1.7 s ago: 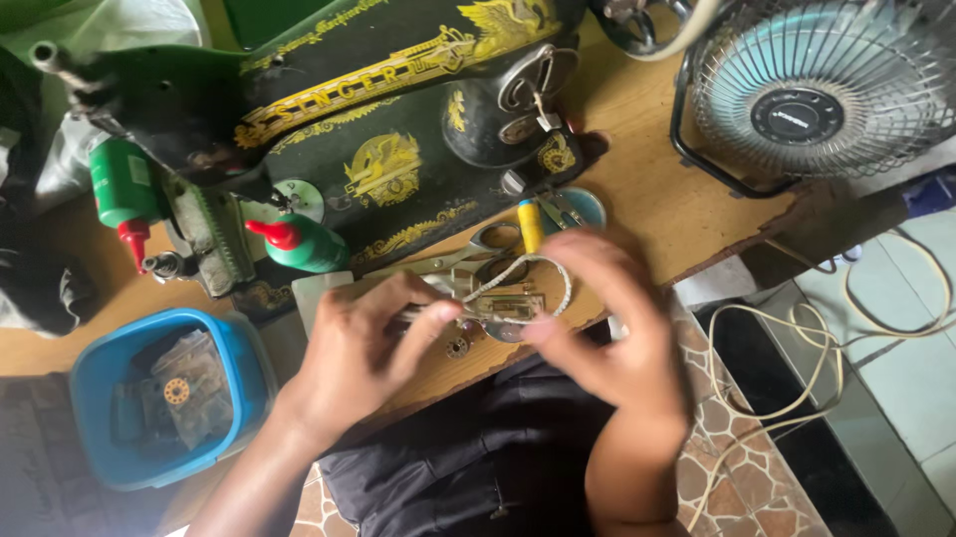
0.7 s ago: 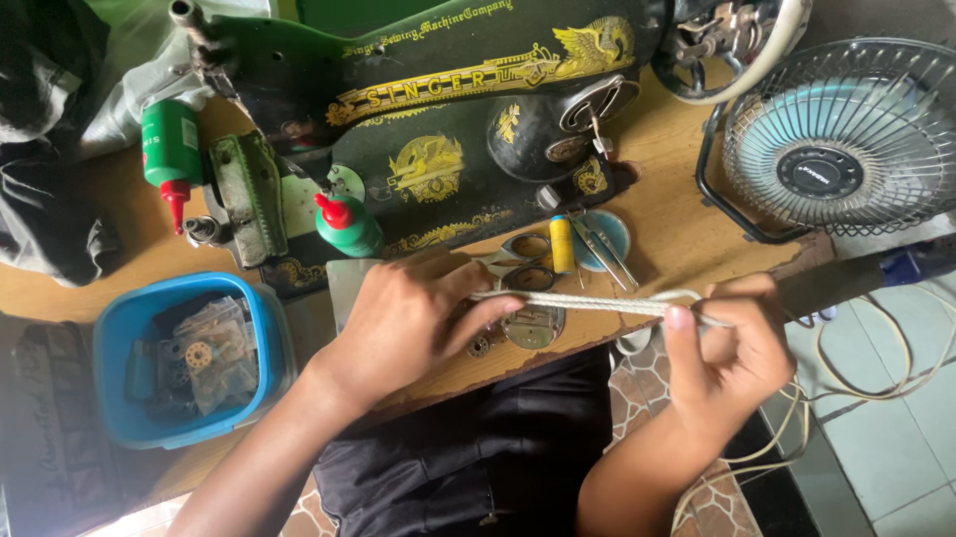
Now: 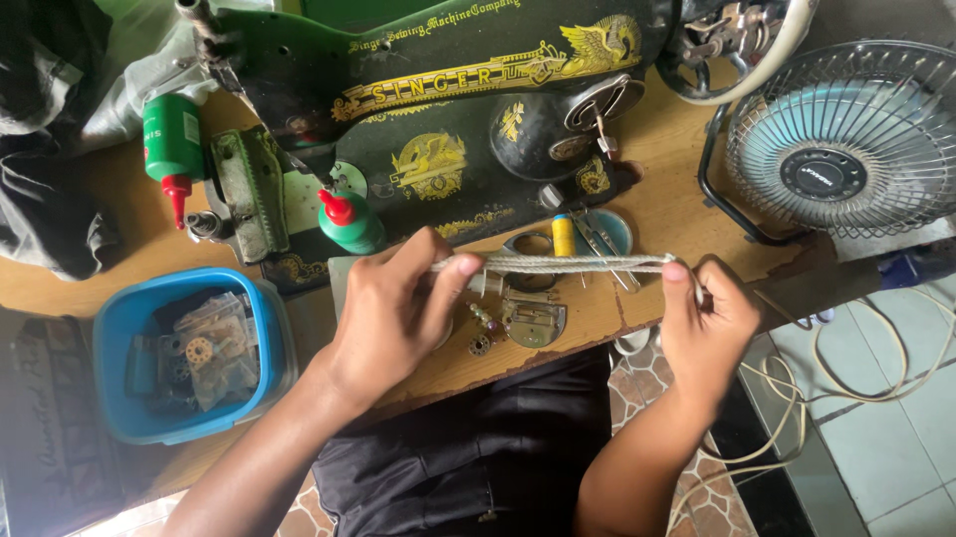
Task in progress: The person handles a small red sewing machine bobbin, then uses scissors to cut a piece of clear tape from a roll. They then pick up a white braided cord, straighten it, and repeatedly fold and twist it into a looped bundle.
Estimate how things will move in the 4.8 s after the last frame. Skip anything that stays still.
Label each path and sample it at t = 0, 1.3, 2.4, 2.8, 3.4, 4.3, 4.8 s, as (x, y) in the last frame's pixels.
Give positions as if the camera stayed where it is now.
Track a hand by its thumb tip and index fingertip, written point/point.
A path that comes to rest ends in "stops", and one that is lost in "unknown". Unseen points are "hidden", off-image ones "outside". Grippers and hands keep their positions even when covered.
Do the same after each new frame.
white braided cord: (575, 263) (592, 249) (568, 319) (572, 308) (595, 296) (580, 254) (616, 261)
left hand: (470, 259)/(443, 275) (466, 238)/(457, 249) (501, 307)/(494, 305) (503, 294)/(502, 292) (509, 304)/(523, 305) (449, 230)/(458, 228) (485, 265)/(504, 284)
right hand: (672, 261)/(696, 310) (720, 240)/(715, 258) (608, 345)/(615, 311) (606, 321)/(618, 298) (668, 294)/(687, 279) (683, 269)/(694, 260) (736, 253)/(744, 249)

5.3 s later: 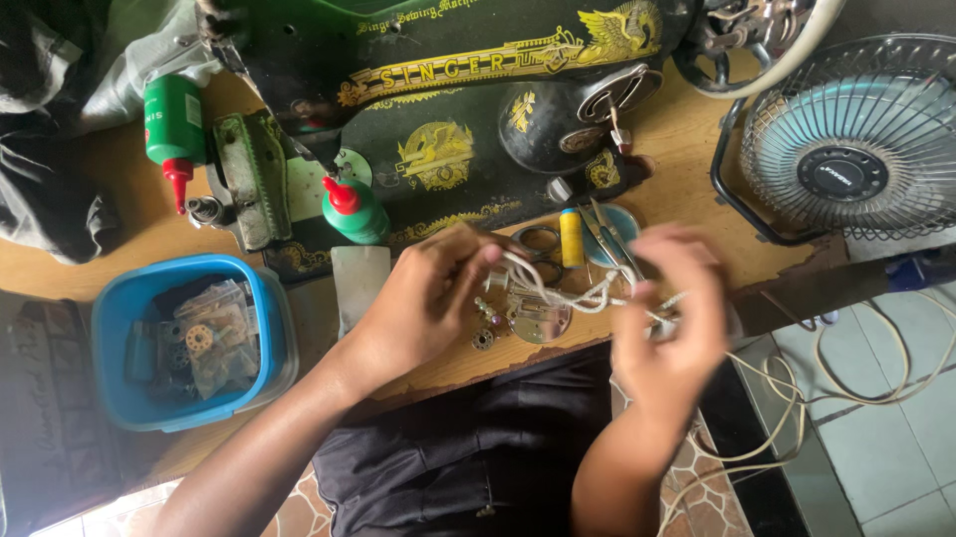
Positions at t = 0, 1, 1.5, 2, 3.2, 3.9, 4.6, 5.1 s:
white braided cord: (575, 295) (632, 353) (567, 359) (600, 342) (612, 346) (605, 308) (587, 310) (531, 342)
left hand: (497, 254)/(516, 254) (540, 358)/(548, 301) (544, 382)/(559, 373) (538, 354)/(535, 357) (544, 354)/(530, 396) (538, 337)/(537, 334) (528, 330)/(525, 321) (524, 348)/(539, 335)
right hand: (640, 289)/(645, 239) (683, 366)/(670, 335) (591, 368)/(594, 360) (680, 350)/(681, 342) (686, 344)/(659, 332) (683, 301)/(697, 285) (650, 304)/(639, 285) (530, 341)/(527, 287)

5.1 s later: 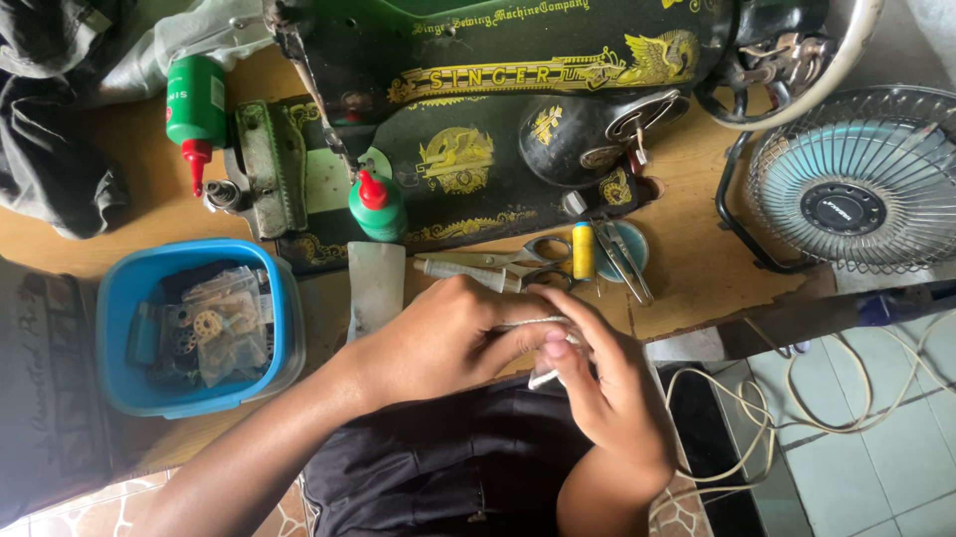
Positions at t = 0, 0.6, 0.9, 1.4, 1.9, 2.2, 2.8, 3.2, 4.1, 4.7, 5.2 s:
white braided cord: (550, 343) (584, 323) (588, 319) (587, 325) (595, 316) (575, 370) (571, 334) (622, 318) (628, 307) (613, 308) (645, 329)
left hand: (550, 348)/(562, 336) (557, 337)/(540, 335) (551, 334)/(555, 332) (554, 323)/(538, 332) (545, 325)/(551, 297) (565, 412)/(582, 324) (551, 348)/(582, 327) (549, 317)/(552, 335) (547, 312)/(558, 291) (530, 295)/(542, 282) (538, 340)/(549, 327)
right hand: (546, 343)/(543, 290) (607, 335)/(594, 319) (628, 329)/(616, 313) (628, 321)/(620, 345) (643, 309)/(629, 347) (607, 339)/(601, 364) (588, 348)/(589, 347) (673, 325)/(663, 322) (702, 319)/(715, 304) (685, 327)/(691, 307) (735, 336)/(739, 323)

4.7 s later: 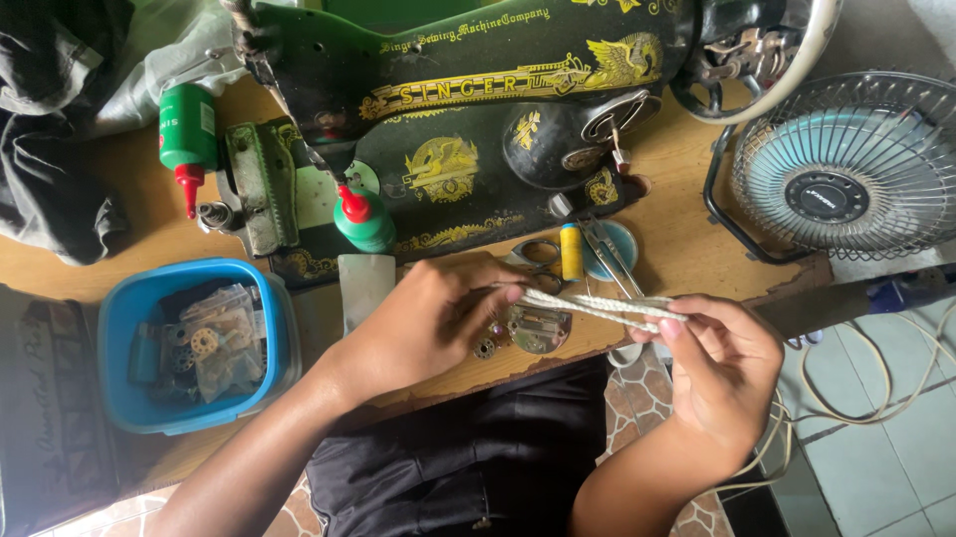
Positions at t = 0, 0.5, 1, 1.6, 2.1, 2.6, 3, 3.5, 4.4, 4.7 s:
white braided cord: (597, 307) (629, 326) (571, 386) (579, 323) (545, 317) (539, 341) (569, 322) (538, 322) (530, 345) (532, 337)
left hand: (512, 298)/(525, 285) (523, 342)/(535, 329) (526, 459)/(569, 382) (503, 295)/(528, 325) (527, 336)/(535, 334) (531, 336)/(549, 328) (537, 325)/(518, 371) (520, 310)/(537, 341) (544, 421)/(542, 341) (540, 370)/(530, 365)
right hand: (673, 323)/(677, 303) (721, 329)/(725, 317) (656, 393)/(660, 371) (643, 355)/(651, 330) (549, 345)/(576, 287) (547, 330)/(542, 328) (599, 320)/(586, 327) (560, 340)/(554, 319) (559, 352)/(550, 341) (557, 349)/(549, 333)

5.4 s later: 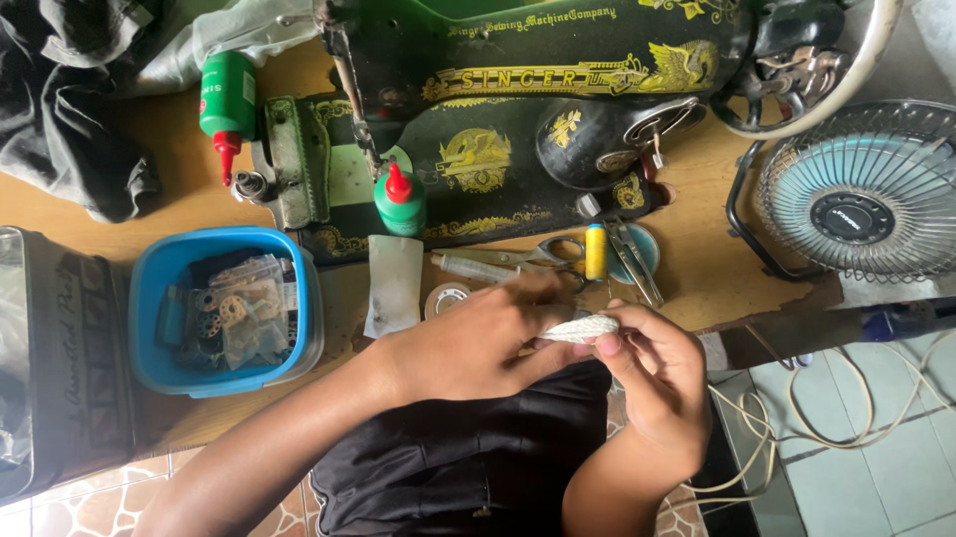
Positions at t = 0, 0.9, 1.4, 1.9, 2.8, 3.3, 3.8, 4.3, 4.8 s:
white braided cord: (583, 328) (588, 314) (585, 332) (578, 349) (582, 335) (576, 321) (577, 319) (558, 305) (564, 309)
left hand: (579, 362)/(590, 330) (576, 336)/(536, 317) (572, 362)/(552, 340) (575, 377)/(532, 380) (585, 354)/(571, 331) (572, 341)/(546, 319) (571, 341)/(557, 314) (552, 314)/(552, 311) (559, 327)/(569, 310)
right hand: (606, 343)/(598, 317) (600, 314)/(602, 312) (631, 345)/(619, 339) (590, 366)/(593, 315) (609, 349)/(626, 339) (596, 329)/(617, 335) (595, 324)/(612, 331) (580, 333)/(583, 315) (589, 322)/(585, 303)

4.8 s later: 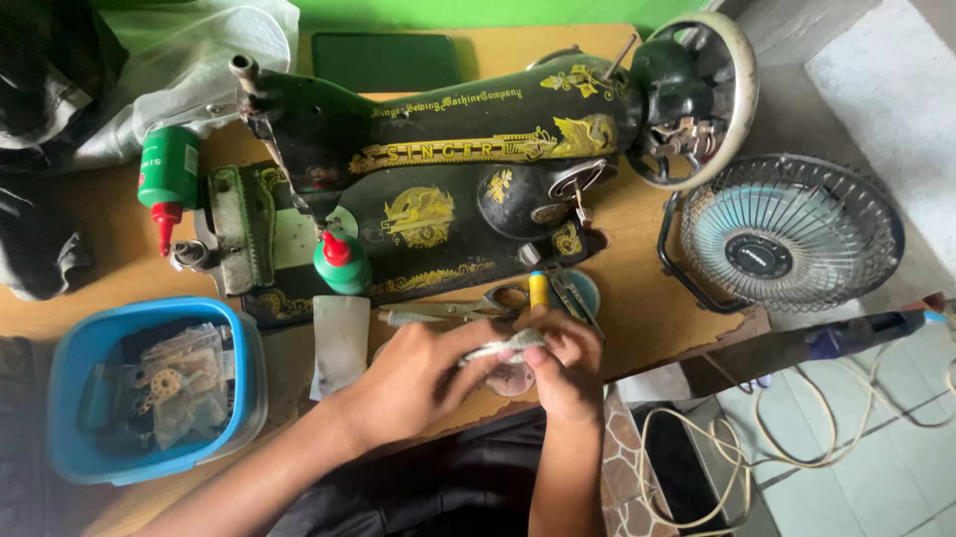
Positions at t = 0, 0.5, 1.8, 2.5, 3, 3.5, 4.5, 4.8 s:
white braided cord: (508, 346) (506, 337) (511, 352) (514, 359) (524, 368) (540, 379) (525, 391) (538, 375)
left hand: (499, 363)/(507, 347) (507, 355)/(513, 329) (502, 367)/(490, 341) (498, 371)/(495, 355) (507, 381)/(484, 387) (517, 384)/(525, 405) (508, 376)/(485, 429) (514, 374)/(506, 418)
right hand: (534, 357)/(531, 340) (529, 341)/(528, 333) (527, 372)/(527, 333) (532, 372)/(532, 352) (538, 381)/(538, 347) (534, 385)/(533, 361) (514, 418)/(522, 362) (533, 373)/(548, 367)

